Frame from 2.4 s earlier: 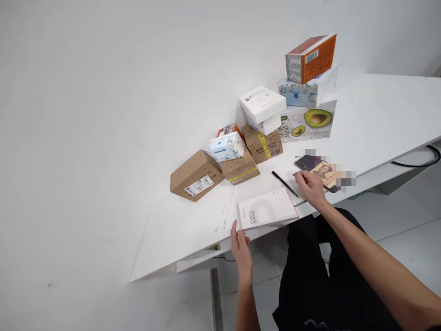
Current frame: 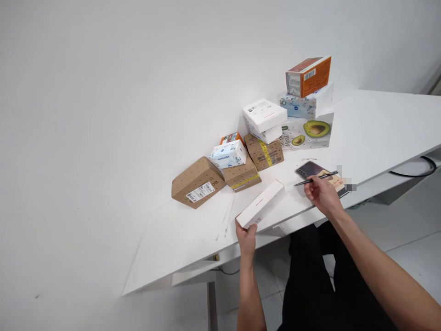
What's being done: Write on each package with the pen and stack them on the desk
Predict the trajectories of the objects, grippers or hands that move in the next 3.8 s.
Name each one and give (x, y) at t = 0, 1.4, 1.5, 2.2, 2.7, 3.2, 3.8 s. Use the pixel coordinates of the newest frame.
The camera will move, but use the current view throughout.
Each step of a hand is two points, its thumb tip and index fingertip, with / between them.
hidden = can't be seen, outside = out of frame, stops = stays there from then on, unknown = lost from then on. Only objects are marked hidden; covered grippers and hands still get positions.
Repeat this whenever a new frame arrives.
black pen: (316, 178) (268, 186) (268, 186) (286, 180) (297, 182) (290, 186) (290, 190)
right hand: (310, 176)/(309, 180) (261, 191)/(265, 197) (261, 190)/(265, 196) (276, 179)/(276, 187) (293, 187)/(296, 192) (290, 190)/(292, 185) (307, 181)/(317, 170)

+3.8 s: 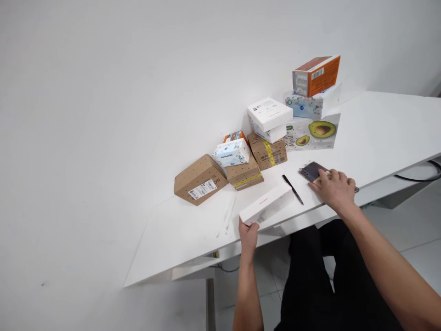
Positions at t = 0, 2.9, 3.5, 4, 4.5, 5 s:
flat white power bank box: (266, 205) (267, 206) (234, 209) (218, 200) (204, 192) (205, 194)
smartphone with portrait case: (325, 178) (332, 183) (333, 180) (334, 185) stops
left hand: (257, 224)/(253, 213) (260, 222)/(249, 210) (225, 224)/(218, 219) unknown
right hand: (310, 182)/(320, 171) (322, 186)/(326, 175) (315, 184)/(318, 176) (303, 186)/(301, 186) stops

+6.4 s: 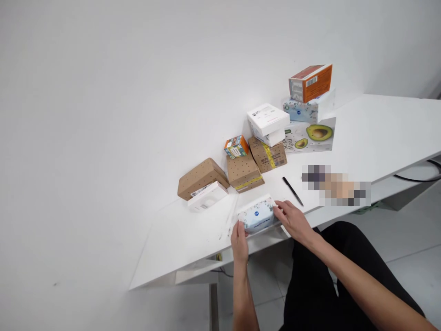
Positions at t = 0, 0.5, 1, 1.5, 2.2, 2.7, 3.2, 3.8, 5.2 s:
black pen: (293, 191) (293, 191) (293, 191) (293, 191) (293, 191) (293, 191) (293, 191) (288, 191) (282, 185)
blue and white floral tissue pack: (258, 215) (264, 215) (261, 216) (261, 216) (257, 219) (264, 213) (270, 216) (272, 210) (274, 204)
left hand: (239, 223)/(242, 219) (240, 227)/(246, 220) (248, 232)/(241, 222) (248, 235)/(240, 223) (241, 226)/(230, 213) (259, 233)/(253, 217) (267, 227)/(265, 219) (285, 228)/(280, 216) (292, 220)/(280, 207)
right hand: (277, 208)/(273, 204) (291, 218)/(279, 205) (283, 213)/(281, 215) (282, 216)/(277, 214) (280, 225)/(279, 240) (284, 216)/(275, 210) (285, 215)/(279, 210) (292, 196)/(295, 200) (272, 190)/(275, 197)

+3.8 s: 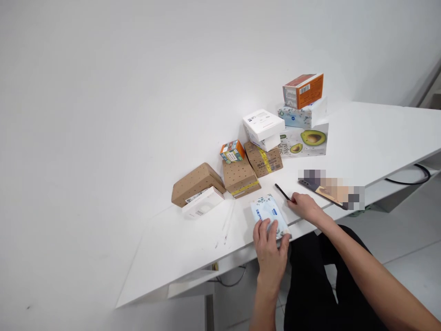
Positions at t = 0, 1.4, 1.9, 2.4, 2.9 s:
black pen: (285, 196) (279, 190) (291, 186) (284, 187) (284, 193)
left hand: (283, 235)/(278, 222) (290, 226)/(277, 213) (290, 226)/(278, 215) stops
right hand: (289, 201)/(292, 204) (270, 196)/(272, 202) (275, 189)/(277, 197) (285, 194)/(287, 194) (303, 191)/(306, 184)

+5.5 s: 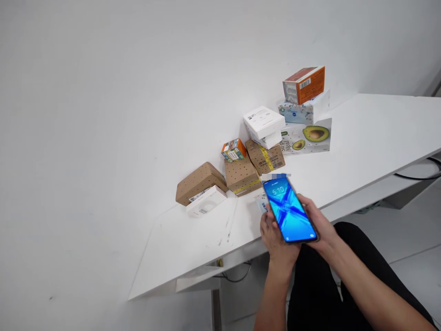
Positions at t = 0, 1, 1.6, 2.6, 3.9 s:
smartphone with portrait case: (289, 210) (325, 186) stops
blue and white floral tissue pack: (264, 205) (250, 211) (183, 179) stops
small orange printed box: (234, 150) (234, 150) (234, 150) (243, 182) (260, 211)
left hand: (298, 229)/(281, 211) (246, 226)/(234, 215) (193, 184)/(174, 182) (253, 190)/(236, 177) (267, 228)/(242, 210)
right hand: (292, 196)/(273, 198) (290, 202)/(285, 200) (280, 211)/(277, 212) (284, 209)/(280, 211) (279, 215)/(268, 206)

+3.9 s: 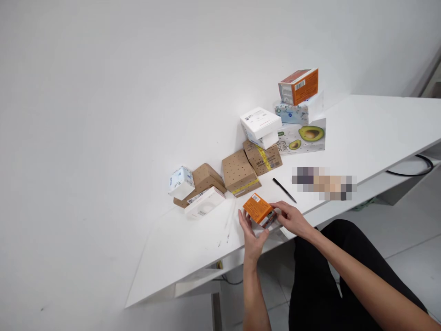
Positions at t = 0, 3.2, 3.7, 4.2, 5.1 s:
black pen: (285, 190) (278, 189) (293, 186) (267, 183) (260, 189)
left hand: (267, 227)/(241, 210) (267, 222)/(240, 205) (270, 215)/(251, 194) (273, 215)/(245, 202) (273, 215)/(250, 202)
right hand: (278, 214)/(267, 205) (282, 195)/(288, 200) (287, 188)/(287, 187) (256, 191)/(258, 194) (255, 199)/(257, 203)

